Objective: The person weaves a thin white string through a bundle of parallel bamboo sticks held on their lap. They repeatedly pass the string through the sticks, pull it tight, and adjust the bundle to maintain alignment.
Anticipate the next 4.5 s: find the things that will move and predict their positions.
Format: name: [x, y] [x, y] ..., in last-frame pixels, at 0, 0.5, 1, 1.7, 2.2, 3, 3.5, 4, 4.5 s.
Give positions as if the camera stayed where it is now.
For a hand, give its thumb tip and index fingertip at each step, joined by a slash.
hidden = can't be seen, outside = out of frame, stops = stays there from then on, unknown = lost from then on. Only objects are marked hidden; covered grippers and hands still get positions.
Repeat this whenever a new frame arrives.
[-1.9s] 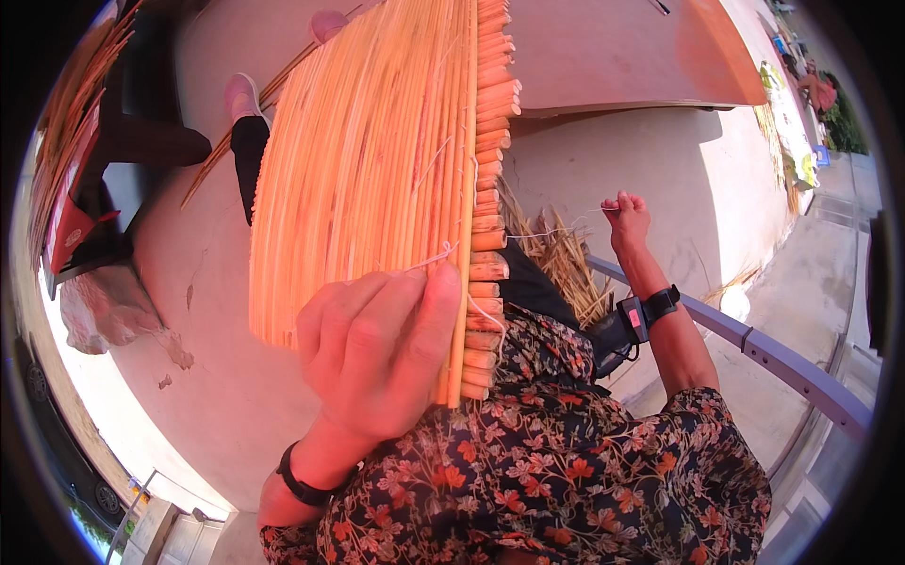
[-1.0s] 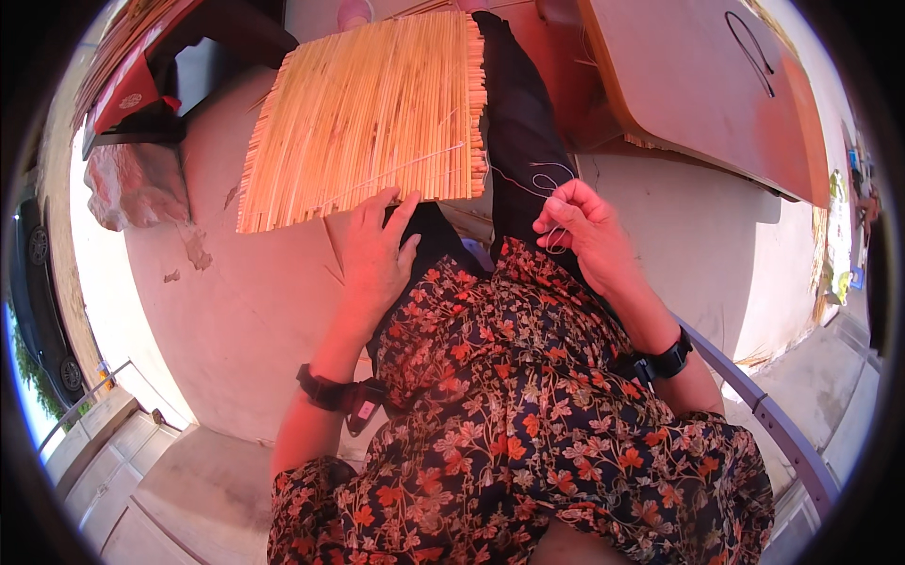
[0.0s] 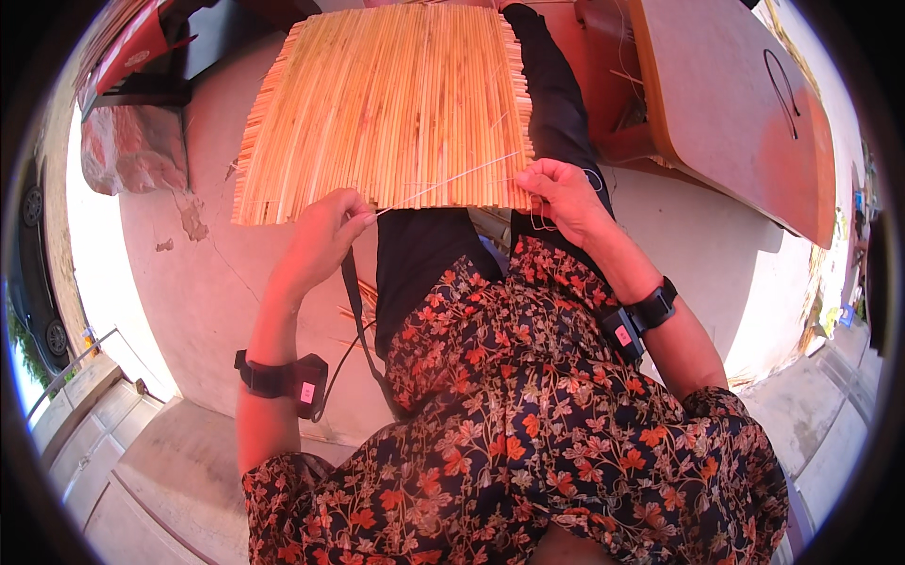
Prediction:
bamboo stick mat: [390, 113] [397, 107] [404, 108] [411, 93] [437, 135] [462, 162] [489, 165] [480, 158] [464, 126]
thin white string with needle: [455, 177] [436, 156] [562, 179] [531, 171] [538, 178] [579, 253] [530, 276] [549, 183] [516, 196]
left hand: [369, 218]/[357, 219] [329, 172]/[330, 157] [490, 208]/[509, 162] [435, 177]/[447, 129] [449, 241]/[472, 197] [484, 282]/[503, 246] [505, 286]/[529, 247] [480, 270]/[496, 230] [440, 250]/[420, 185]
right hand: [520, 174]/[520, 179] [519, 176]/[520, 183] [601, 186]/[597, 192] [681, 215]/[677, 220] [623, 231]/[620, 234] [666, 243]/[669, 249] [579, 229]/[573, 244] [588, 196]/[578, 201] [597, 186]/[585, 196]

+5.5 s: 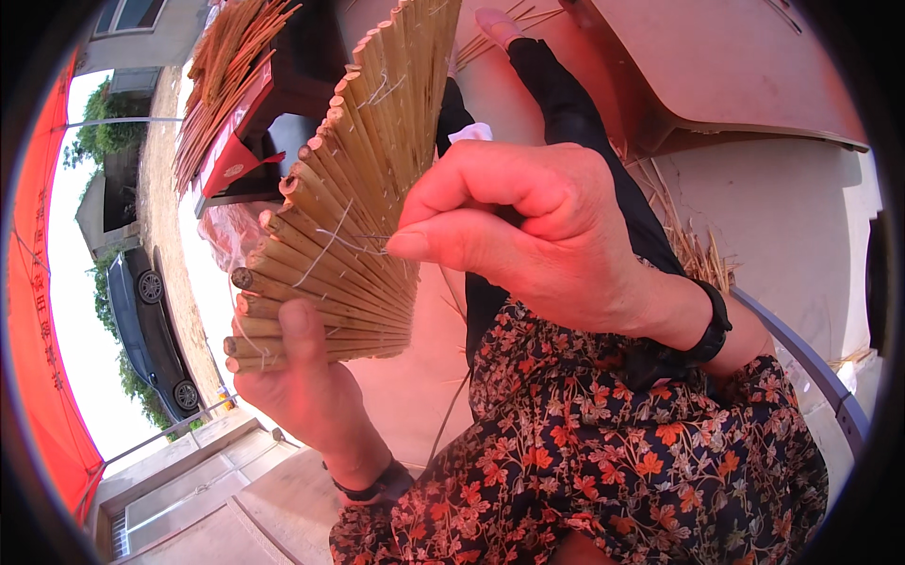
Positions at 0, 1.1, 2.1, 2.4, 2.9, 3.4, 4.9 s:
bamboo stick mat: [361, 198] [363, 199] [507, 198] [517, 206] [514, 210] [516, 214] [357, 223]
thin white string with needle: [353, 244] [333, 267] [588, 306] [606, 317] [618, 321] [609, 320] [338, 311]
left hand: [282, 303]/[262, 263] [304, 321]/[268, 264] [542, 327]/[549, 301] [554, 335]/[562, 310] [559, 336]/[567, 308] [557, 332]/[562, 299] [296, 334]/[244, 304]
right hand: [421, 246]/[432, 235] [396, 261]/[355, 238] [592, 286]/[573, 286] [606, 286]/[594, 293] [601, 284]/[609, 299] [601, 284]/[596, 302] [374, 300]/[353, 281]

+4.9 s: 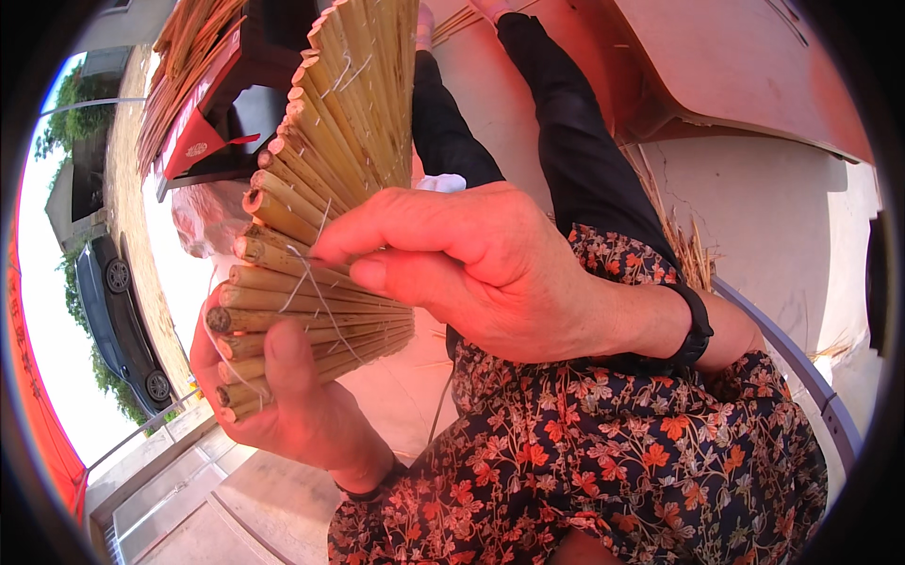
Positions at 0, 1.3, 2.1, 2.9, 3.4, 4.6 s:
bamboo stick mat: [337, 191] [354, 196] [452, 184] [454, 192] [437, 191] [644, 149]
thin white string with needle: [318, 290] [349, 283] [533, 322] [547, 332] [505, 300] [601, 397]
left hand: [271, 318]/[212, 286] [358, 316]/[279, 284] [495, 309]/[489, 284] [501, 328]/[503, 300] [488, 301]/[466, 259] [577, 359]/[611, 342]
right hand: [359, 276]/[335, 255] [402, 280]/[367, 262] [544, 282]/[538, 296] [539, 276]/[545, 299] [516, 273]/[511, 281] [625, 335]/[632, 324]

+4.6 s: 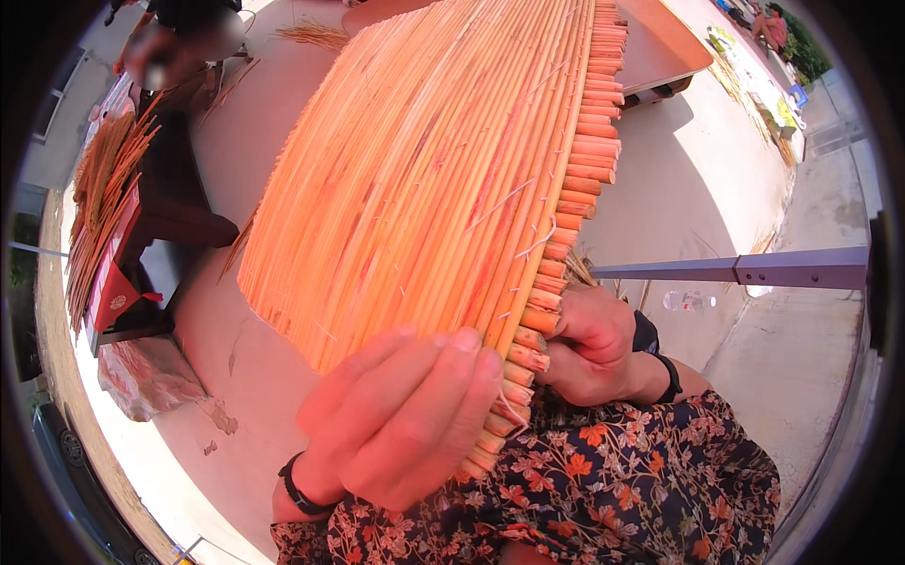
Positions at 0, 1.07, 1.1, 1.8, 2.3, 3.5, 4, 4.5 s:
bamboo stick mat: [438, 198] [535, 170] [534, 169] [534, 173] [330, 59] [369, 56] [374, 83] [542, 125]
thin white string with needle: [512, 412] [506, 363] [506, 362] [509, 405] [440, 322] [323, 129] [351, 161] [570, 377]
left hand: [462, 387]/[479, 358] [501, 304]/[513, 262] [494, 296]/[505, 257] [485, 295]/[481, 242] [247, 131]/[167, 118] [290, 170]/[202, 124] [313, 194]/[251, 174] [523, 295]/[561, 234]
right hand: [507, 352]/[504, 340] [548, 302]/[557, 298] [547, 301]/[556, 296] [551, 326]/[556, 313] [544, 294]/[537, 286] [472, 196]/[443, 90] [484, 219]/[464, 155] [588, 281]/[583, 273]

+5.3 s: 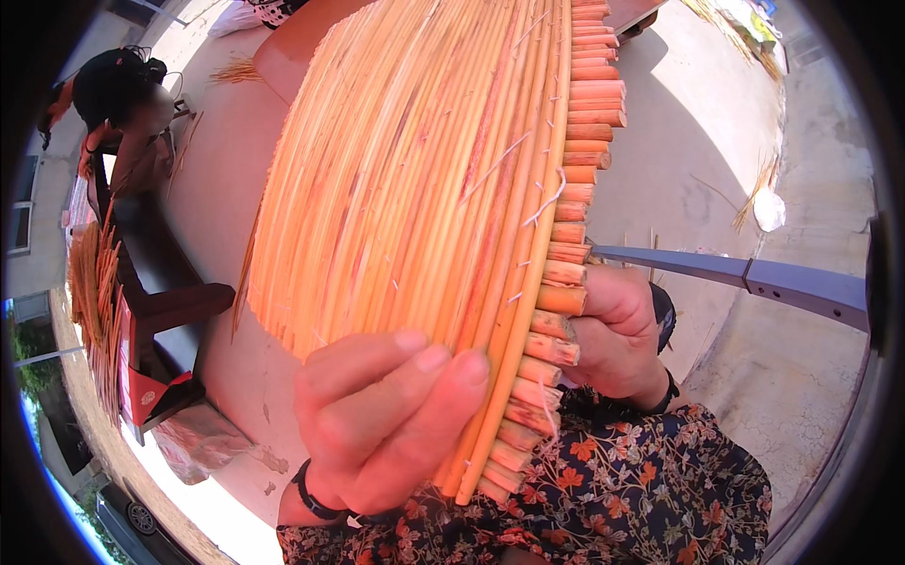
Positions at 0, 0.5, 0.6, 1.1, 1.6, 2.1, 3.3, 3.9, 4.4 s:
bamboo stick mat: [431, 205] [427, 214] [425, 213] [423, 223] [413, 223] [406, 194] [386, 199] [366, 220] [366, 220]
thin white string with needle: [547, 410] [544, 416] [542, 410] [517, 392] [516, 383] [491, 356] [469, 316] [400, 302] [365, 261]
left hand: [469, 390]/[489, 368] [471, 392]/[500, 368] [465, 387]/[500, 360] [449, 379]/[479, 350] [455, 376]/[484, 346] [446, 360]/[471, 328] [400, 279]/[393, 283] [380, 265]/[372, 247] [369, 240]/[376, 248]
right hand: [533, 341]/[511, 328] [519, 332]/[481, 309] [512, 327]/[473, 300] [510, 322]/[470, 301] [539, 268]/[473, 264] [518, 285]/[502, 256] [430, 264]/[423, 255] [354, 178]/[363, 198] outside

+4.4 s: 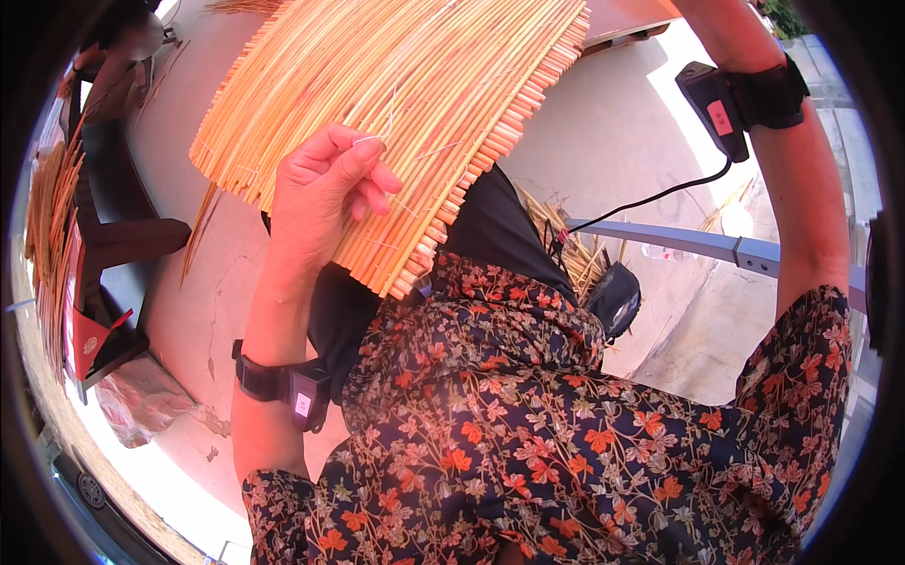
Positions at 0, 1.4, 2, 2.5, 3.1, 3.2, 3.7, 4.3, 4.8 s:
bamboo stick mat: [389, 99] [389, 99] [389, 99] [369, 125] [365, 134] stops
thin white string with needle: [392, 120] [299, 125] [288, 120] [280, 154] [283, 174] [285, 177] stops
left hand: [368, 141]/[373, 152] [381, 223]/[368, 215] [367, 203]/[362, 205] [332, 270]/[384, 270] [375, 246]/[390, 247] [380, 245]/[394, 248] stops

